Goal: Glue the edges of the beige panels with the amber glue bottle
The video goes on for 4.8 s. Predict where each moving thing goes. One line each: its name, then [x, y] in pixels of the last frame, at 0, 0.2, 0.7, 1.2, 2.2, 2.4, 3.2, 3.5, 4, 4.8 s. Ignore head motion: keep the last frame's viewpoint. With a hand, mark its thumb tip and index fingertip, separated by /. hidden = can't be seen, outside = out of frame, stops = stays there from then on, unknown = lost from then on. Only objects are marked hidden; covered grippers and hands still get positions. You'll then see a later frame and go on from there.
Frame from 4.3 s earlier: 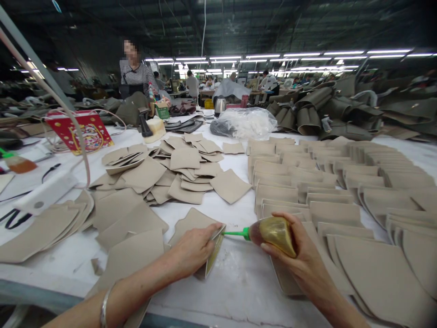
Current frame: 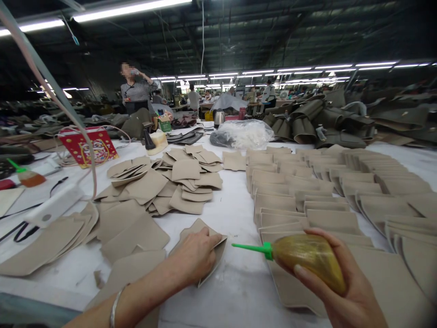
amber glue bottle with green nozzle: [291, 258] [282, 258] [268, 260] [274, 255] [268, 271] [272, 264] [263, 286] [260, 287] [265, 275] [267, 280]
left hand: [208, 250]/[222, 244] [210, 250]/[223, 246] [211, 257]/[226, 241] [214, 257]/[228, 246] [213, 257]/[225, 241] [214, 256]/[225, 242] [215, 256]/[223, 241] [215, 257]/[222, 242] [214, 255]/[221, 241] [213, 254]/[222, 242]

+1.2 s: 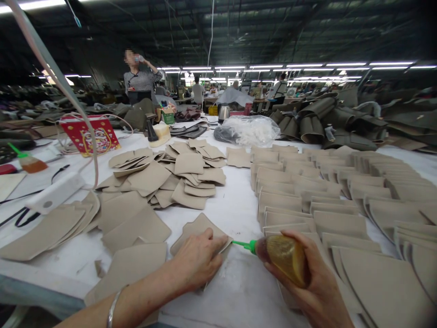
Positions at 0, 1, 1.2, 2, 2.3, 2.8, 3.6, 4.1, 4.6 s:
amber glue bottle with green nozzle: [283, 256] [275, 271] [279, 264] [269, 286] [267, 288] [272, 276] [274, 281] [275, 255] [277, 251]
left hand: [218, 253]/[231, 243] [217, 253]/[229, 238] [218, 253]/[229, 239] [218, 253]/[227, 238] stops
right hand: [272, 259]/[281, 237] [271, 268]/[278, 245] [271, 267]/[280, 245] [263, 289]/[270, 257] [261, 291]/[269, 258] [262, 286]/[271, 254] [265, 293]/[273, 258] [265, 260]/[275, 236] [268, 259]/[279, 235]

